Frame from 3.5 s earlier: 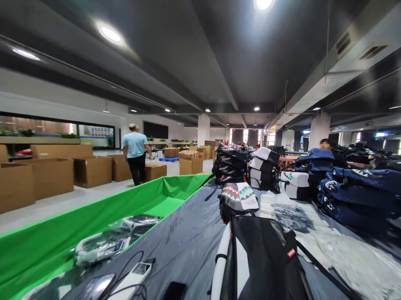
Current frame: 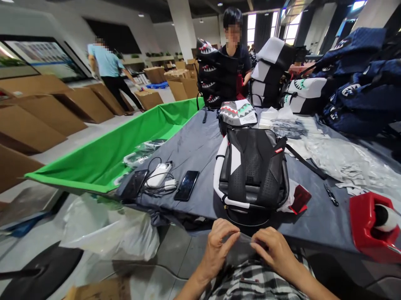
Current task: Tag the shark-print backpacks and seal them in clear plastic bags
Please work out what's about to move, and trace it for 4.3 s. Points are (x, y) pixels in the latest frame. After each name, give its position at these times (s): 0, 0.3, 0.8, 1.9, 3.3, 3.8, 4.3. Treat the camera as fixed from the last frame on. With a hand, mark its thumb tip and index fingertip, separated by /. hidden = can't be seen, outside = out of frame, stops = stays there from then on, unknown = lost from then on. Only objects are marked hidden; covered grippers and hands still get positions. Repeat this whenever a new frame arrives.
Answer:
thin white wrapping sheet: (243, 247) (231, 231) (230, 227) (260, 227) hidden hidden (252, 212)
left hand: (239, 234)/(238, 236) (225, 207)/(223, 209) (237, 224)/(240, 223) (236, 223)/(246, 224) unknown
right hand: (250, 247)/(252, 244) (249, 230)/(248, 232) (247, 226)/(247, 233) (272, 214)/(275, 218) unknown

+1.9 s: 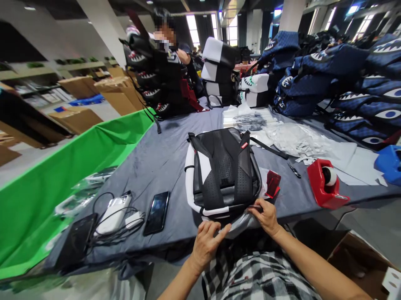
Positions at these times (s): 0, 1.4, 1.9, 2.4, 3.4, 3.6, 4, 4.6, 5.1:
black and white backpack: (223, 172) (223, 172) (223, 172) (223, 165) (230, 158) (224, 165) (221, 161) (221, 170) (220, 171)
thin white wrapping sheet: (241, 224) hidden hidden (225, 217) (238, 161) (231, 175) (230, 198) (232, 216) (234, 216)

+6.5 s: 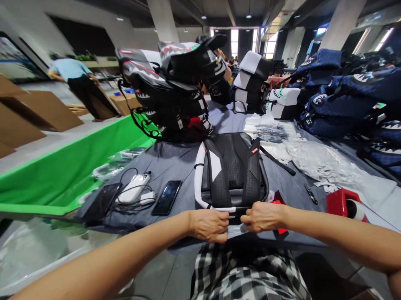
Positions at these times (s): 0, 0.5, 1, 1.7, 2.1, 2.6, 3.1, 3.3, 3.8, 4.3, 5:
black and white backpack: (232, 173) (231, 176) (231, 175) (231, 175) (234, 175) (235, 175) (239, 172) (239, 172) (235, 172) (235, 171) (241, 173)
thin white wrapping sheet: (236, 231) (234, 231) (250, 224) (253, 223) (240, 232) (239, 228) (260, 218) (259, 221) (267, 217) stops
strip of clear tape: hidden hidden hidden hidden hidden hidden hidden hidden (366, 244) (370, 253) (260, 228)
left hand: (224, 233)/(219, 238) (218, 239)/(219, 240) (246, 225)/(241, 231) (245, 234)/(240, 236) (230, 233)/(233, 231) (222, 229)/(231, 222) (260, 212)/(257, 227) (261, 223)/(255, 232) (260, 226)/(257, 233) (259, 226)/(258, 229) (264, 226)/(257, 233)
right hand: (251, 224)/(255, 227) (254, 225)/(252, 227) (262, 231)/(257, 226) (263, 215)/(261, 215) (246, 230)/(248, 227) (249, 224)/(244, 220) (259, 215)/(255, 211) (260, 223)/(256, 214) (380, 239)/(370, 245) (375, 252)/(368, 261) (263, 228)/(260, 233)

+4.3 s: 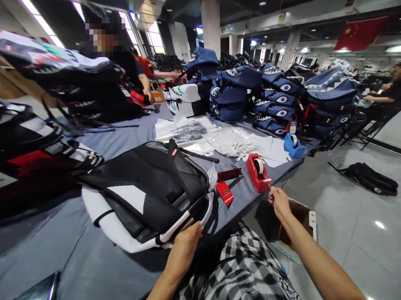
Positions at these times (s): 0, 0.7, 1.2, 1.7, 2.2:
black and white backpack: (149, 193) (158, 191) stops
strip of clear tape: (269, 185) (205, 227) hidden hidden hidden
left hand: (202, 227)/(204, 229) (205, 224)/(203, 235) (203, 225)/(205, 232) (200, 226)/(200, 215) (193, 248)/(204, 232)
right hand: (270, 183)/(271, 190) (206, 226)/(208, 231) (200, 228)/(203, 226) (204, 228)/(208, 230) (212, 224)/(207, 224)

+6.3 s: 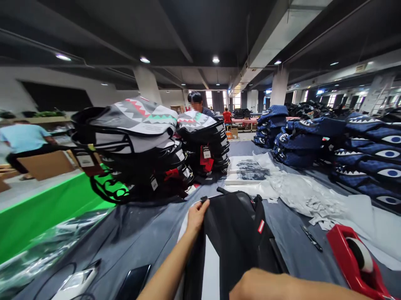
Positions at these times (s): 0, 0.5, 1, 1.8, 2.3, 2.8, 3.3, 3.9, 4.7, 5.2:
black and white backpack: (232, 246) (228, 238) (223, 231) (225, 261) (229, 264) (227, 262) (230, 288) (238, 263) (236, 266) (229, 269)
left hand: (211, 199)/(207, 208) (242, 209)/(248, 200) unknown
right hand: (232, 293)/outside (250, 185)/(253, 190) (254, 216)/(256, 215) (236, 186)/(237, 184) (228, 197)/(229, 194) (230, 210)/(231, 201) (231, 223)/(229, 216) (236, 207)/(229, 202) (206, 206)/(201, 200) (194, 212)/(189, 205)

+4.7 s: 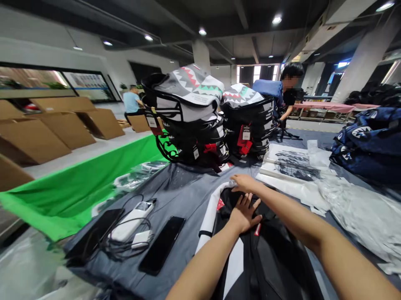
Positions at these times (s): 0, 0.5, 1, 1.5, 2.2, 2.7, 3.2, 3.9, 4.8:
black and white backpack: (251, 250) (244, 247) (242, 256) (238, 257) (246, 243) (248, 272) (238, 247) stops
left hand: (262, 216)/(259, 201) (254, 209)/(256, 196) (243, 196)/(247, 192) outside (244, 243)/(247, 227) outside/(253, 254) (265, 280)/(262, 245) (259, 240)/(261, 216) (262, 241)/(262, 214)
right hand: (236, 189)/(233, 181) (224, 190)/(221, 182) (237, 232)/(239, 231) (237, 226)/(239, 228) outside (253, 252)/(249, 247) (259, 220)/(255, 209) (285, 184)/(288, 185) unknown

